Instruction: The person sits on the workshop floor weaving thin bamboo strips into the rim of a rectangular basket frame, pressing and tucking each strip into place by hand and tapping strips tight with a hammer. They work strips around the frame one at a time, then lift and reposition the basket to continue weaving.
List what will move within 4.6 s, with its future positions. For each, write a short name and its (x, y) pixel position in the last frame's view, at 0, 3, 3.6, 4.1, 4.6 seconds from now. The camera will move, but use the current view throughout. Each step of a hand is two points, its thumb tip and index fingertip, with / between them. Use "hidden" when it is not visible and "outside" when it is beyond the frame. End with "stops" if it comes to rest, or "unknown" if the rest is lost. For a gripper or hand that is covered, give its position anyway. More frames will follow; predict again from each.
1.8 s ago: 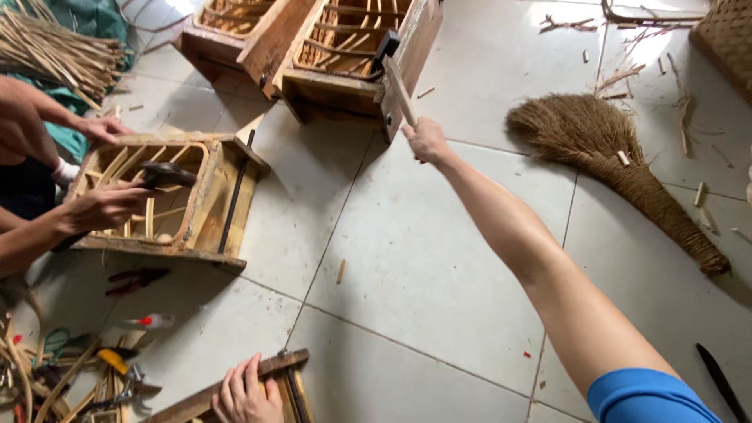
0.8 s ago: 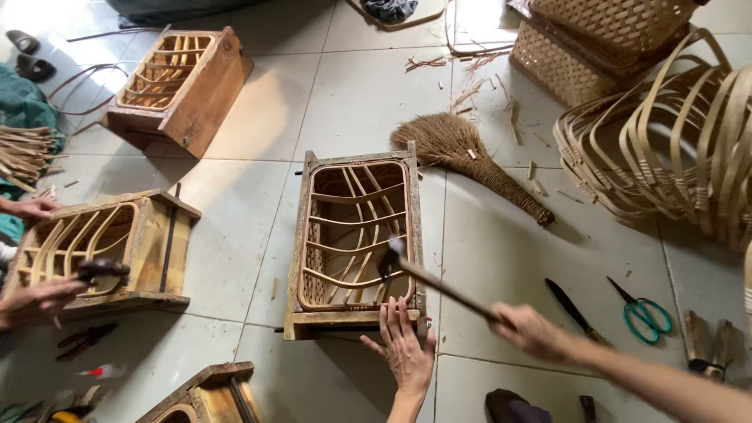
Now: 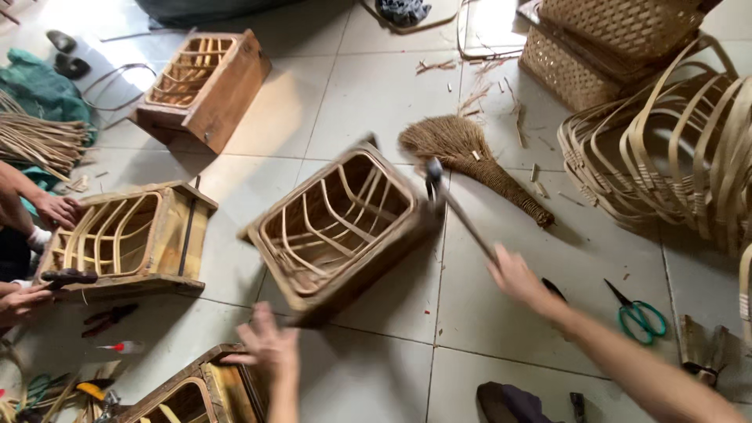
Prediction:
wooden mold with woven basket: (341, 229) (421, 317) (436, 349) (445, 353) (448, 357)
bunch of curved bamboo strips: (335, 223) (335, 223) (444, 354) (430, 325) (400, 284)
right hand: (488, 266)/(497, 263) (404, 358)/(408, 358) (397, 373)/(402, 366) (397, 352)/(400, 346) (381, 312)/(378, 301)

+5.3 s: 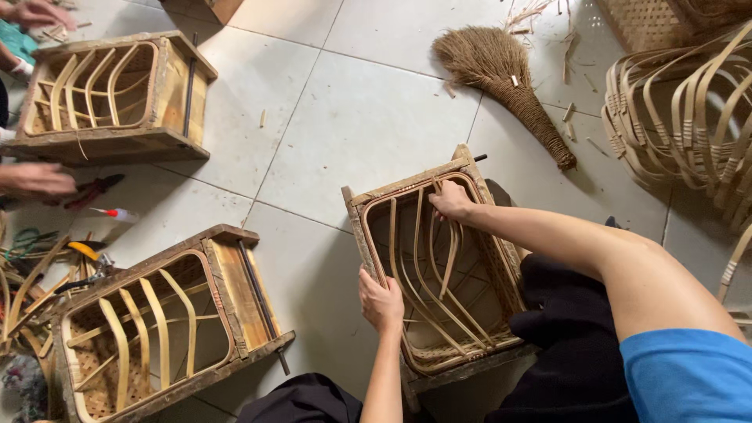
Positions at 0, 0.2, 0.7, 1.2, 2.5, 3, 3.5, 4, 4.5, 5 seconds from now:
wooden mold with woven basket: (441, 276) (440, 274) (444, 269) (445, 269) (448, 256) (439, 237) (440, 274) (437, 277) (439, 270) (438, 269)
bunch of curved bamboo strips: (447, 241) (443, 250) (438, 246) (433, 254) (323, 161) (165, 223) stops
pair of long bamboo strips: hidden hidden hidden hidden (432, 270) (433, 275) (434, 279) (427, 280) (426, 270) (500, 125)
left hand: (385, 276)/(358, 265) (390, 279)/(360, 266) (393, 277)/(363, 264) (385, 262)/(366, 261) (408, 255)/(359, 242) (408, 257)/(362, 245) (397, 258)/(357, 246) (392, 261)/(349, 248) (382, 253)/(350, 247) (372, 249)/(351, 247)
right hand: (430, 197)/(434, 200) (429, 192)/(425, 193) (411, 198)/(420, 196) (390, 210)/(400, 207) (361, 163)/(354, 154) (260, 197)/(246, 176) (428, 244)/(428, 237) (427, 253)/(429, 242) (416, 263)/(413, 238) (508, 144)/(499, 120)

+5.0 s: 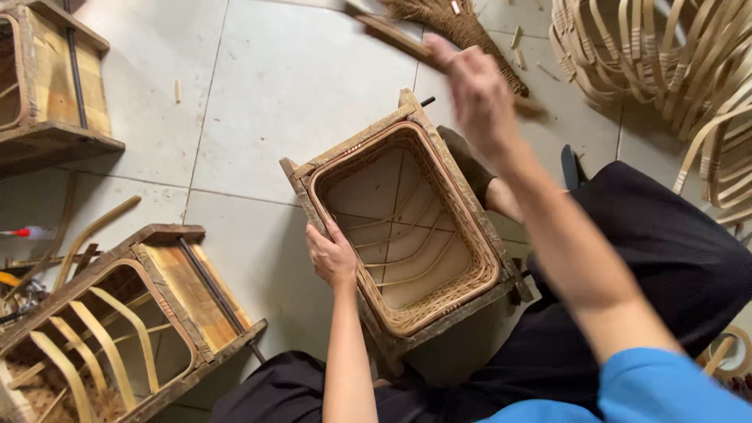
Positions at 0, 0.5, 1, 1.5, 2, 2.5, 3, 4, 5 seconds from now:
wooden mold with woven basket: (402, 229) (392, 225) (395, 220) (399, 220) (398, 221) (408, 221) (397, 231) (396, 232) (424, 218)
pair of long bamboo strips: (441, 61) (578, 133) stops
bunch of short bamboo strips: (399, 244) (398, 252) (396, 262) (397, 232) (395, 226) (411, 200) (519, 138) (555, 144) (555, 144)
thin rectangular bamboo hoop: hidden hidden hidden hidden hidden hidden (394, 232) (390, 234) (412, 201)
left hand: (330, 221)/(309, 221) (330, 223)/(307, 223) (327, 225)/(304, 226) (324, 225)/(301, 226) (325, 227)/(300, 229) (351, 223)/(318, 210) (507, 284)/(469, 292) (503, 282)/(471, 290) (354, 231)/(357, 220)
right hand: (453, 82)/(440, 55) (405, 272)/(407, 268) (420, 285)/(416, 279) (404, 256)/(399, 249) (390, 237)/(377, 227) (420, 211)/(411, 204) (457, 160)/(447, 156) (447, 249)/(446, 237) (429, 309)/(436, 282)

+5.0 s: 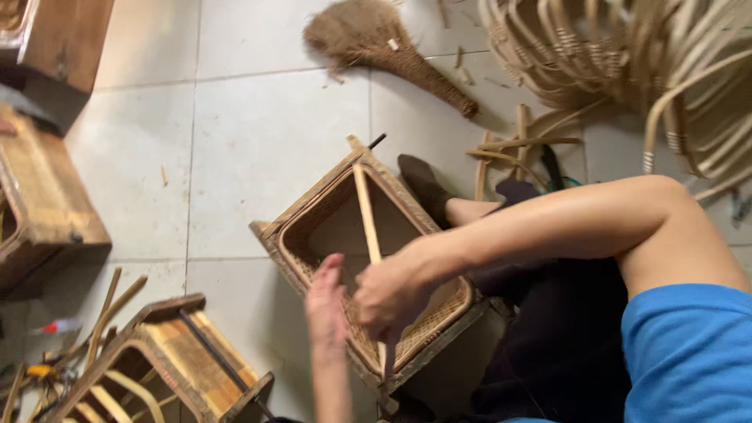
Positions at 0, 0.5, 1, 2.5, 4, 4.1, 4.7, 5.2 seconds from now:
wooden mold with woven basket: (374, 270) (374, 270) (374, 270) (337, 280) (342, 273) stops
thin rectangular bamboo hoop: (370, 241) (405, 43) (421, 81) stops
black T-shaped socket wrench: hidden (499, 291) (500, 293) (400, 170) (404, 168) (401, 167) (395, 172) (405, 168)
left hand: (333, 274)/(336, 262) (441, 342)/(443, 339) (415, 355)/(416, 352) (268, 271)/(278, 277) (275, 267)/(285, 276) stops
right hand: (402, 344)/(407, 315) (425, 135)/(420, 129) (480, 287)/(494, 273) (375, 184)/(379, 187) (384, 182)/(384, 181) (379, 176)/(380, 178) (389, 206)/(390, 204) (378, 195)/(383, 188)

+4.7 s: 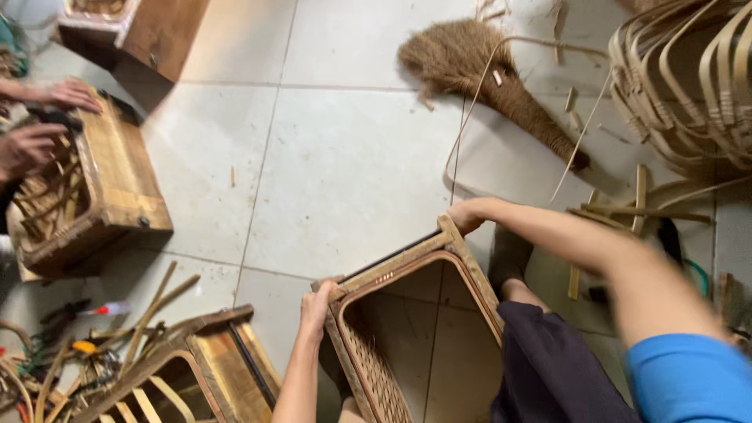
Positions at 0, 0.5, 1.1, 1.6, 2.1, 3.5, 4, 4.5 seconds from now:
wooden mold with woven basket: (414, 329) (408, 332) (395, 323) (400, 312) (395, 319) hidden (381, 293) (378, 305)
left hand: (331, 282)/(335, 294) (328, 285)/(333, 298) (321, 286)/(325, 296) (320, 283)/(324, 292) (316, 284)/(317, 296) unknown
right hand: (454, 243)/(454, 240) (444, 230)/(450, 223) (443, 217)/(445, 215) (441, 220)/(433, 212) (442, 223)/(443, 221) (426, 209)/(429, 209) (435, 204)/(432, 204) (435, 211)/(434, 209)

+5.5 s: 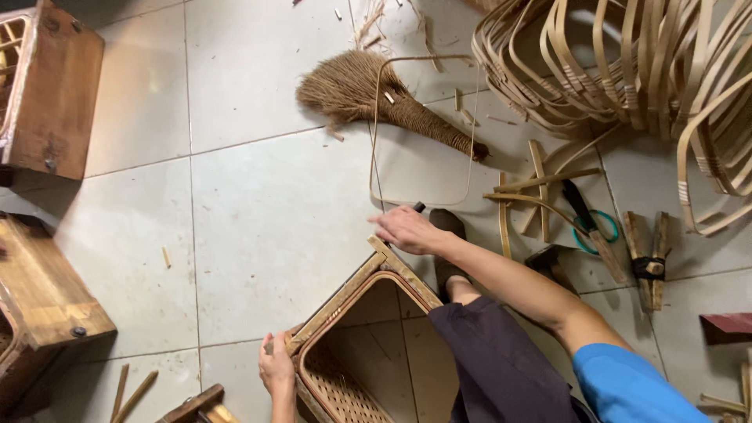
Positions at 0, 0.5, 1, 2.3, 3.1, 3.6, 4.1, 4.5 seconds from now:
wooden mold with woven basket: (370, 341) (379, 341) (391, 350) (391, 346) (312, 266) (299, 278) (294, 278) (292, 279)
black T-shaped socket wrench: (412, 213) (403, 231) (353, 268) (405, 263) (472, 258) (439, 293) (458, 285) (463, 278)
left hand: (279, 334)/(268, 335) (283, 331)/(271, 331) (288, 328)/(287, 322) (332, 377)/(311, 362) (349, 392)/(341, 374) (331, 410)/(319, 408) (331, 414)/(320, 413) (333, 409)/(327, 408)
right hand: (375, 225)/(371, 221) (400, 226)/(392, 222) (345, 280)/(320, 284) (409, 279)/(387, 234) (482, 261)/(462, 251) (448, 305)/(448, 297) (463, 333)/(447, 314) (439, 300)/(427, 288)

